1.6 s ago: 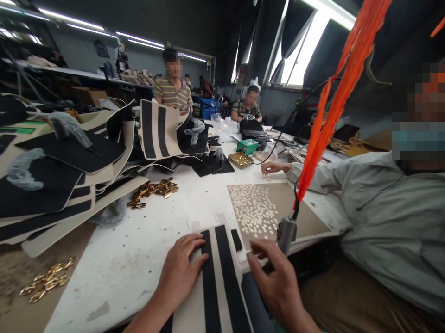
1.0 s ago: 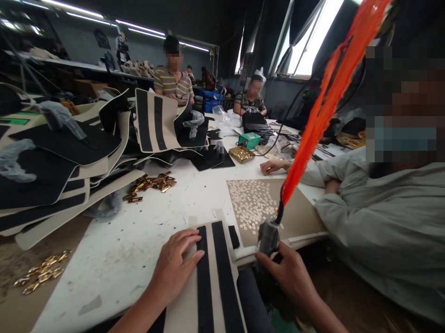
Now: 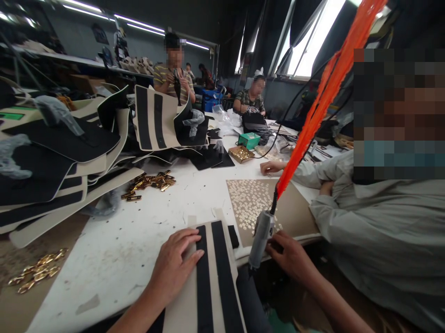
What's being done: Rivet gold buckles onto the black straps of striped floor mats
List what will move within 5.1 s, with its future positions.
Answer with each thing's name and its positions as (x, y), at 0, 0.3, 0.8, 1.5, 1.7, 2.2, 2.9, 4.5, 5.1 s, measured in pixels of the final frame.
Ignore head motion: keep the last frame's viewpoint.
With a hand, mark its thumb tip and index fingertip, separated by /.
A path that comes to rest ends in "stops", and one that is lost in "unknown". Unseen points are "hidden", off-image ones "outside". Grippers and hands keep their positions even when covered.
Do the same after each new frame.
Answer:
beige panel with black stripes: (207, 287) (208, 291) (203, 306) (199, 306) (199, 304) (200, 304) (201, 312) (198, 295) (199, 296)
gray electric screwdriver on orange cord: (261, 239) (261, 239) (261, 239) (261, 239) (261, 239) (261, 239) (261, 239) hidden (221, 201)
small gold backing plate: hidden hidden (281, 239) (198, 247) (199, 247) stops
left hand: (199, 249)/(201, 240) (197, 249)/(201, 240) (197, 256)/(199, 245) (198, 258)/(198, 246) (198, 258)/(198, 245) (200, 259)/(198, 245) stops
right hand: (268, 246)/(266, 246) (267, 246)/(264, 246) (280, 251)/(279, 247) (200, 246)/(200, 252) (199, 245)/(201, 250) (199, 245)/(204, 252) (209, 250)/(210, 249) unknown

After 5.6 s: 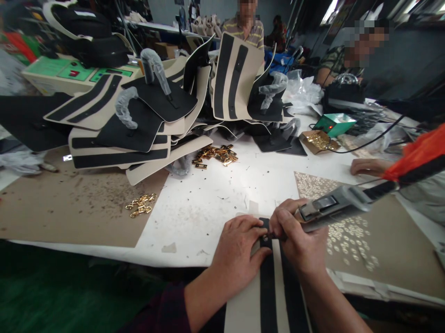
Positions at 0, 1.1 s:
gray electric screwdriver on orange cord: (330, 208) (303, 213)
right hand: (279, 210)/(285, 227) (263, 215)/(272, 228)

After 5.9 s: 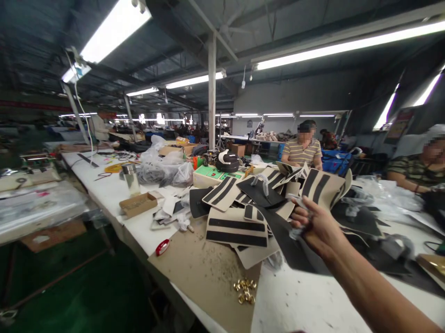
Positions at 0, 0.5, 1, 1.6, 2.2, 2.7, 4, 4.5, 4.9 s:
striped panel with black back and plastic-wrapped handle: (296, 239) outside outside outside outside outside outside outside hidden
gold buckle: hidden hidden (255, 288) outside outside outside outside outside outside

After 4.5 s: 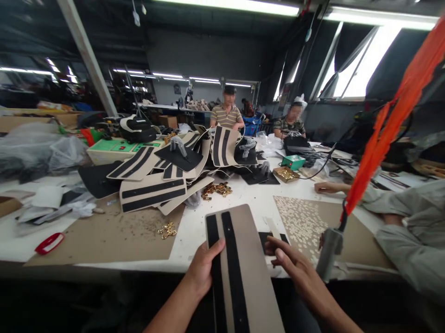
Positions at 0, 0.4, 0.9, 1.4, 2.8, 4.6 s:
striped panel with black back and plastic-wrapped handle: (240, 277) (277, 311) (268, 295) (269, 275) (268, 274) (266, 278)
left hand: (225, 240)/(230, 235) (269, 281)/(267, 276) (266, 268)/(264, 267) (257, 237)/(257, 241) (258, 242)/(262, 234) (259, 247)/(260, 238)
right hand: (276, 250)/(268, 238) (288, 284)/(270, 275) (271, 274)/(264, 273) (266, 237)/(266, 238) (265, 237)/(266, 234) unknown

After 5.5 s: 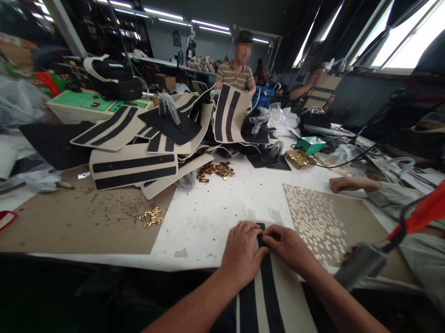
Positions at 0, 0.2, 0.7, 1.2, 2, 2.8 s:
striped panel with black back and plastic-wrapped handle: (268, 291) (271, 295) (275, 300) (273, 301) (267, 284) (269, 280)
gray electric screwdriver on orange cord: (360, 265) (360, 265) (360, 265) (357, 269) (308, 205) (294, 205)
right hand: (265, 236)/(265, 241) (266, 237)/(269, 243) (289, 247)/(285, 243) (340, 268)/(343, 273) (279, 210)/(288, 221) (265, 216)/(271, 222)

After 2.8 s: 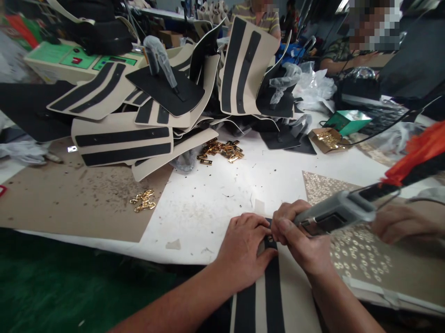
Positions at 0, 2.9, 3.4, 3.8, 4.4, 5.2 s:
striped panel with black back and plastic-wrapped handle: (273, 294) hidden hidden (180, 274) (218, 253) (217, 259)
gray electric screwdriver on orange cord: (330, 214) hidden hidden (438, 318) stops
gold buckle: hidden hidden (137, 213) hidden hidden (268, 238)
right hand: (279, 220)/(287, 229) (80, 327)/(79, 297) (136, 221)/(137, 219) (259, 211)/(257, 207) (273, 242)/(270, 241) (275, 239)/(269, 242)

